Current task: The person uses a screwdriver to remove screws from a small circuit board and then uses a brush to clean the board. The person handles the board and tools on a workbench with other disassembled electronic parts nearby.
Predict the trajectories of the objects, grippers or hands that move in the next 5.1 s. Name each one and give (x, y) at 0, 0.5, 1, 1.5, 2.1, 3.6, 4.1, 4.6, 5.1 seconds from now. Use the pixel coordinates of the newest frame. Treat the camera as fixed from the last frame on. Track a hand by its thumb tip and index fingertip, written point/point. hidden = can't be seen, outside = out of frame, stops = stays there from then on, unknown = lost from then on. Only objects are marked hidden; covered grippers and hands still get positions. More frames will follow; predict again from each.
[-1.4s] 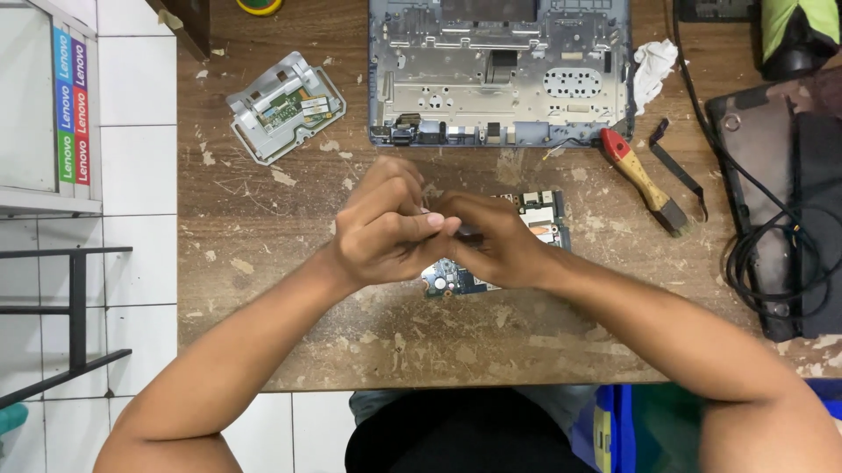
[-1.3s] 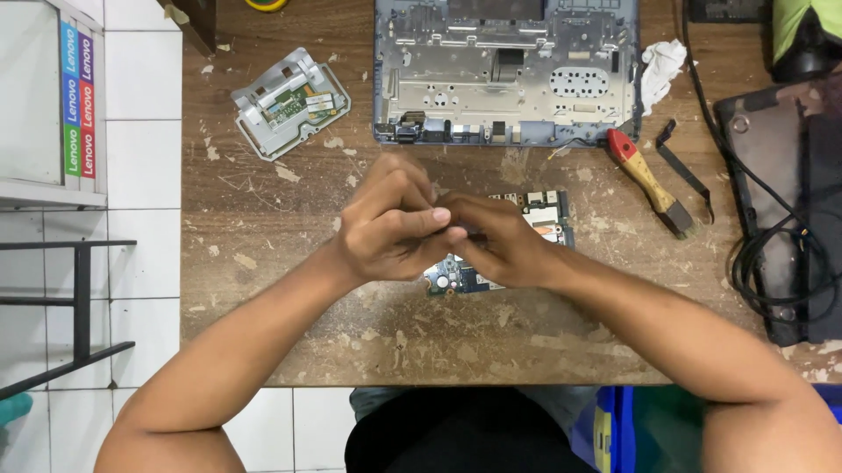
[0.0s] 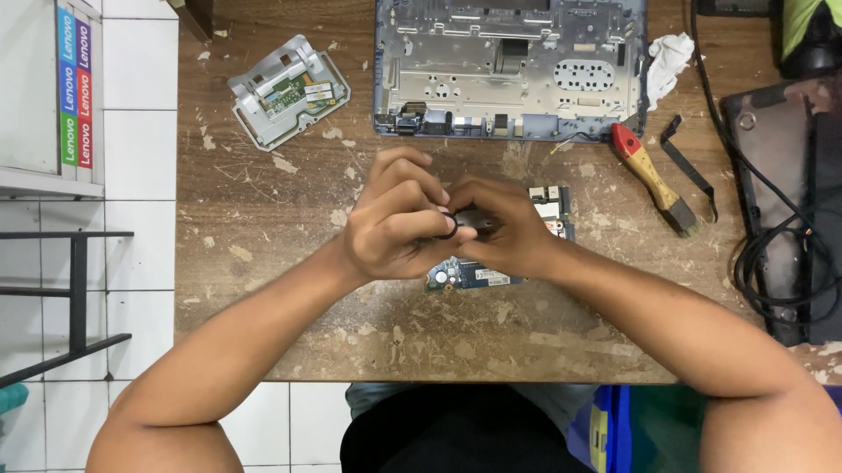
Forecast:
left hand: (468, 231)/(451, 226) (464, 226)/(456, 225) (461, 236)/(465, 224) (446, 239)/(462, 221) (446, 229)/(459, 211) (456, 227)/(456, 216) (454, 241)/(458, 223) (469, 232)/(470, 227) (454, 231)/(475, 217)
right hand: (436, 235)/(442, 221) (437, 240)/(445, 218) (440, 232)/(440, 222) (452, 236)/(440, 238) (445, 231)/(431, 231) (449, 240)/(439, 227) (439, 245)/(437, 216) (440, 248)/(446, 233) (453, 239)/(447, 235)

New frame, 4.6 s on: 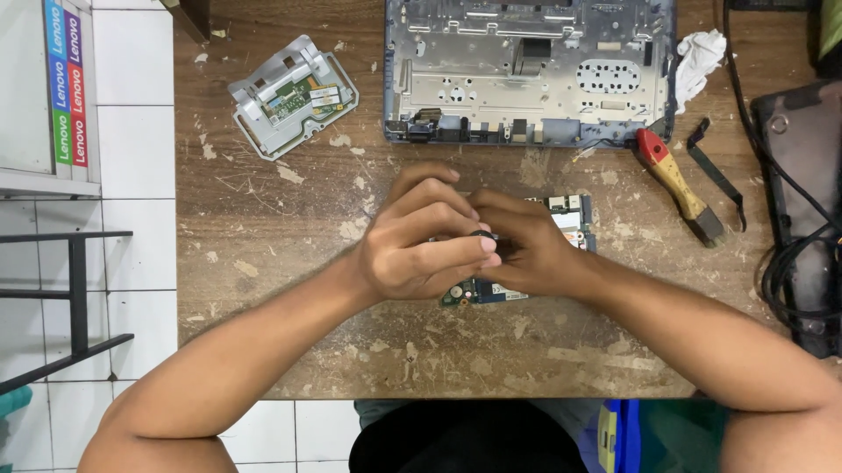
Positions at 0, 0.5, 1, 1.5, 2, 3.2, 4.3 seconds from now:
black-capped screwdriver: (488, 240) (492, 244) (492, 244) (482, 253) (486, 254) (485, 259) (487, 247)
left hand: (493, 256)/(494, 250) (478, 256)/(501, 241) (472, 266)/(498, 243) (486, 257)/(480, 255) (487, 270)/(483, 265) (470, 286)/(482, 267) (483, 263)/(494, 253)

